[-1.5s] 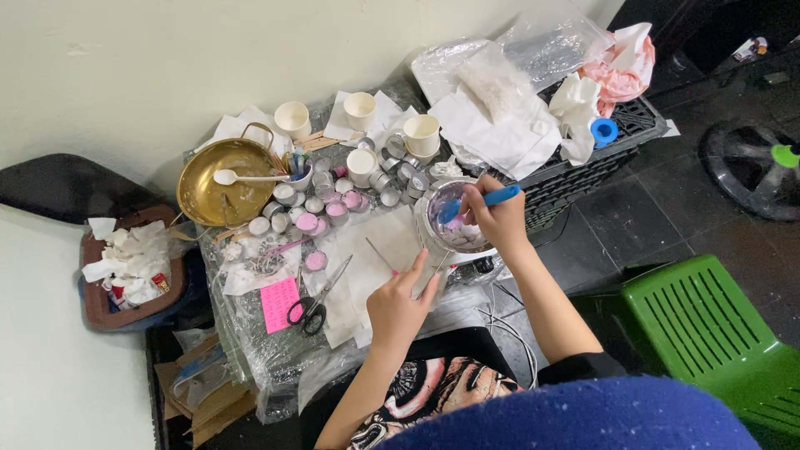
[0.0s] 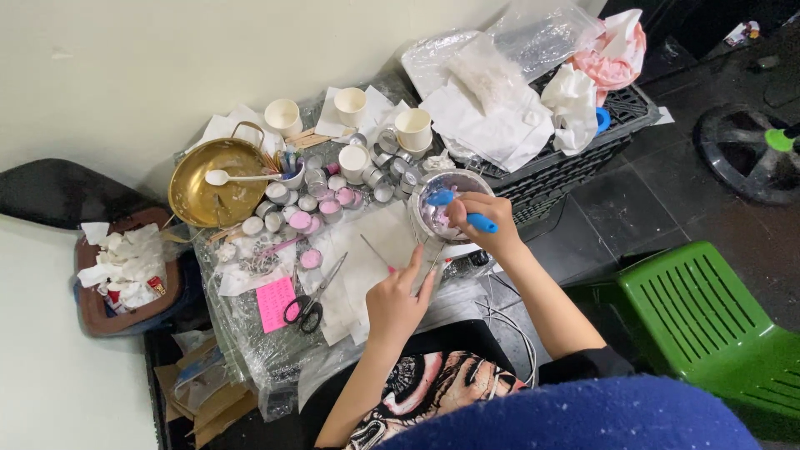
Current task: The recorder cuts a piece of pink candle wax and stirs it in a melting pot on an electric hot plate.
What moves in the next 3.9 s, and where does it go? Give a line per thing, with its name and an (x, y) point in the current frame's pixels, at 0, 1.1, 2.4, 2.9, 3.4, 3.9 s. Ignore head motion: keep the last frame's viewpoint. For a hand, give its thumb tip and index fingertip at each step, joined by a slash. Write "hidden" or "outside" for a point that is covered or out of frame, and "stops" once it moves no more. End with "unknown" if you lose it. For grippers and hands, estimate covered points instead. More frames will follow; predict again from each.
blue silicone spatula: (462, 212) (483, 204) (537, 232) (542, 230) (541, 232) (535, 231)
left hand: (432, 274)/(421, 246) (429, 275)/(419, 246) (498, 298)/(507, 274) (484, 304)/(487, 265) (486, 300)/(498, 262) (494, 311)/(480, 263)
right hand: (454, 202)/(452, 216) (476, 189)/(469, 210) (561, 231)/(552, 228) (569, 226)/(558, 227) (566, 228)/(557, 227) (560, 226)/(551, 228)

